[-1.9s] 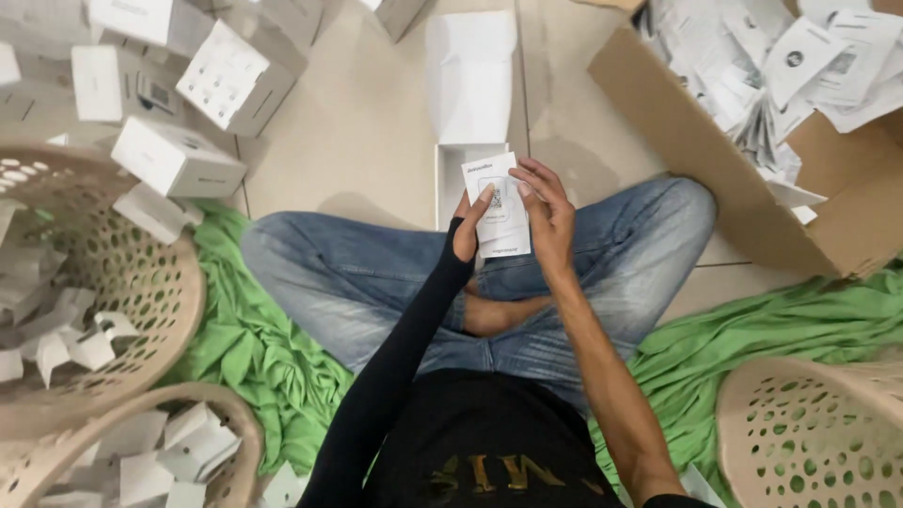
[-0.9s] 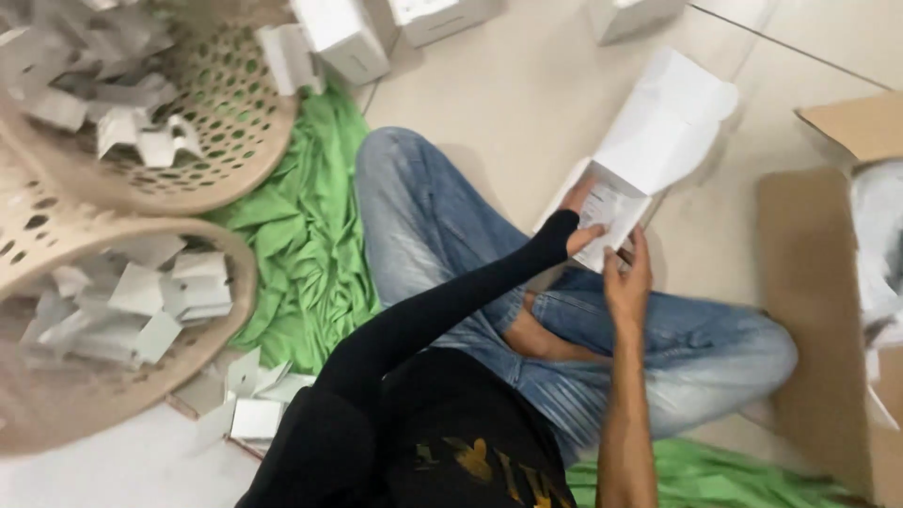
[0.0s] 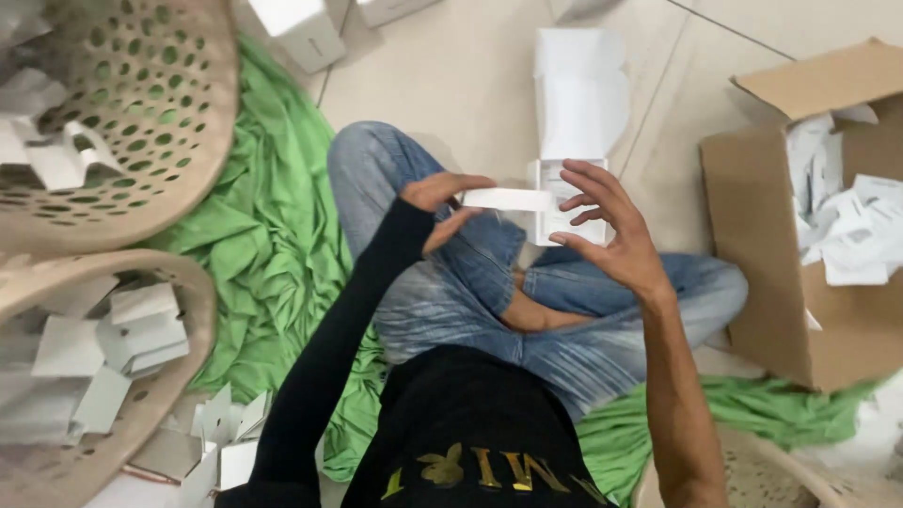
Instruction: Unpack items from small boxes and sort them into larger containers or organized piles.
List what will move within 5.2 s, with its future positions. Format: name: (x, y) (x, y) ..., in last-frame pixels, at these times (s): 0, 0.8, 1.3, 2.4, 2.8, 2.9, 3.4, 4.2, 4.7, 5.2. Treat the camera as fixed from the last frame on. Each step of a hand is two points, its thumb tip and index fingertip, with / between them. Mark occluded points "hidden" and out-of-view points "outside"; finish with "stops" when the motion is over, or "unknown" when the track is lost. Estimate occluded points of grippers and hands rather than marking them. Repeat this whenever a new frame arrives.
white product box with hinged lid: (571, 200) (571, 200) (571, 200) (571, 200) (571, 200) (571, 200) (571, 200) (571, 200) (571, 200) (619, 192)
notched white cardboard insert: (508, 200) (593, 200) (518, 217) (619, 209) (619, 209) (619, 209) hidden hidden hidden hidden
white cardboard insert with round hole: hidden hidden outside (443, 243) (621, 293) (636, 283) (636, 232) (621, 214) (613, 210) (613, 210)
left hand: (474, 203)/(483, 179) (576, 216)/(587, 197) (477, 274)/(480, 250) (408, 292)/(414, 283) (552, 302)/(546, 241) (577, 293)/(578, 208) (599, 244)/(605, 179) (596, 222)/(604, 175) (589, 127)/(561, 97) (621, 195)/(639, 140)
right hand: (563, 227)/(572, 173) (628, 215)/(634, 194) (519, 233)/(506, 225) (505, 332)/(541, 241) (666, 328)/(683, 260) (683, 317)/(691, 246) (678, 247)/(683, 183) (656, 229)/(659, 173) (679, 163)/(699, 129) (686, 195)/(702, 161)

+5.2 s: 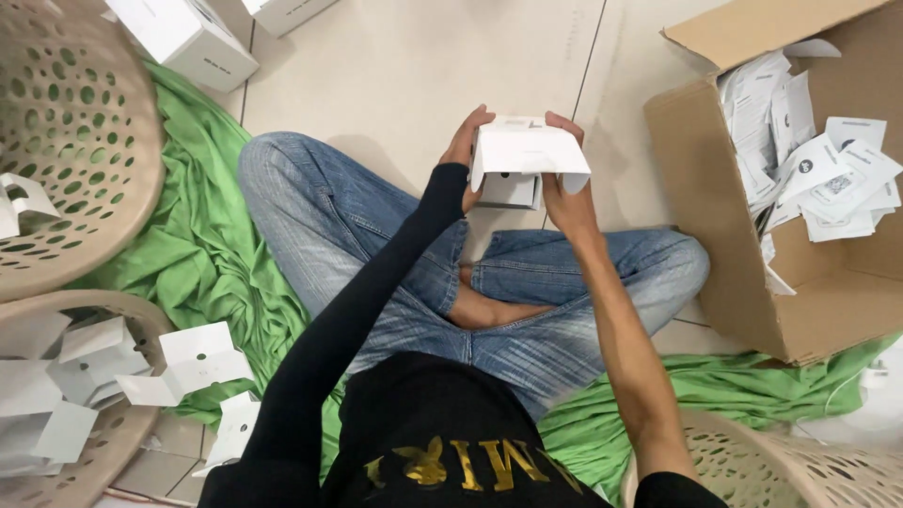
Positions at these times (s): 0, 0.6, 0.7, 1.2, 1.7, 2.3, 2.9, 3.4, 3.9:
white product box with hinged lid: (516, 167) (501, 207) (513, 197) (523, 152) hidden hidden hidden hidden hidden
white product box with hinged lid: hidden outside outside outside outside (516, 193) (549, 216) (504, 201) (504, 201)
left hand: (493, 171)/(489, 113) (441, 224)/(481, 175) (428, 217)/(485, 178) (485, 184)/(483, 157) outside (485, 197)/(472, 172) (566, 213)/(588, 156) (617, 191)/(660, 140) (744, 203)/(816, 163)
right hand: (546, 158)/(548, 121) (558, 244)/(538, 202) (572, 232)/(552, 193) (551, 197)/(546, 203) (536, 157)/(541, 127) (556, 203)/(565, 173) (624, 227)/(614, 207) (799, 192)/(825, 175) (793, 183)/(823, 157)

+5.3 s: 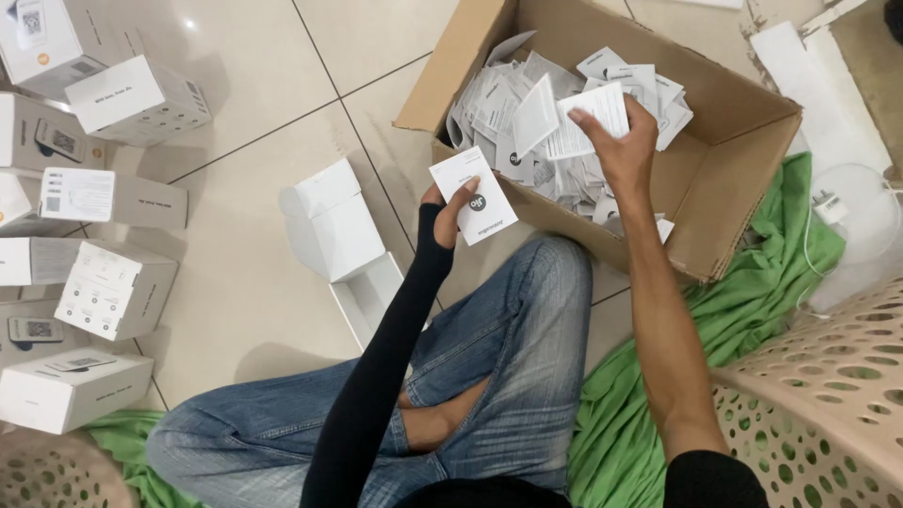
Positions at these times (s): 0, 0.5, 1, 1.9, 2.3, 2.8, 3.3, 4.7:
bunch of white printed leaflets: (473, 195) (478, 229) (476, 249) (398, 272) (390, 293) stops
notched white cardboard insert: outside outside outside outside outside outside (212, 427) (370, 271)
white leaflet with round black logo: (533, 116) (602, 120) (602, 120) hidden hidden hidden hidden hidden
left hand: (473, 184)/(472, 176) (484, 233)/(484, 221) (467, 254)/(467, 236) (389, 301)/(352, 289) outside outside outside (351, 302)/(350, 294)
right hand: (567, 122)/(584, 113) (633, 176)/(635, 163) (660, 171)/(666, 153) (395, 320)/(384, 291) (200, 487)/(172, 482) outside (252, 455)/(212, 440) (363, 275)/(346, 273)

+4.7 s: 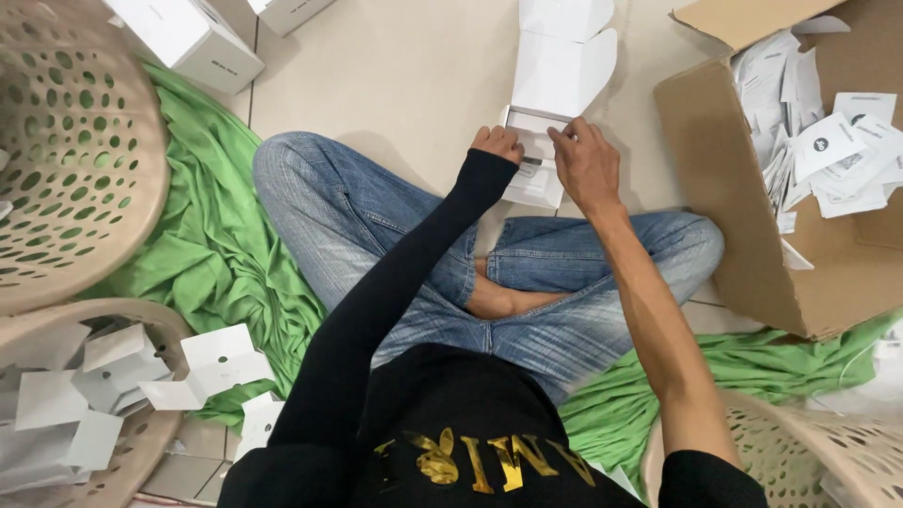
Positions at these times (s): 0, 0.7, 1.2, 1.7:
white cardboard insert with round hole: (219, 364) (250, 325) (307, 318) (501, 284)
left hand: (509, 158)/(514, 150) (165, 415)/(133, 412) (231, 377)/(206, 362) (448, 338)/(459, 262)
right hand: (557, 146)/(548, 131) (208, 404)/(172, 396) (266, 409)/(252, 395) (547, 360)/(542, 289)

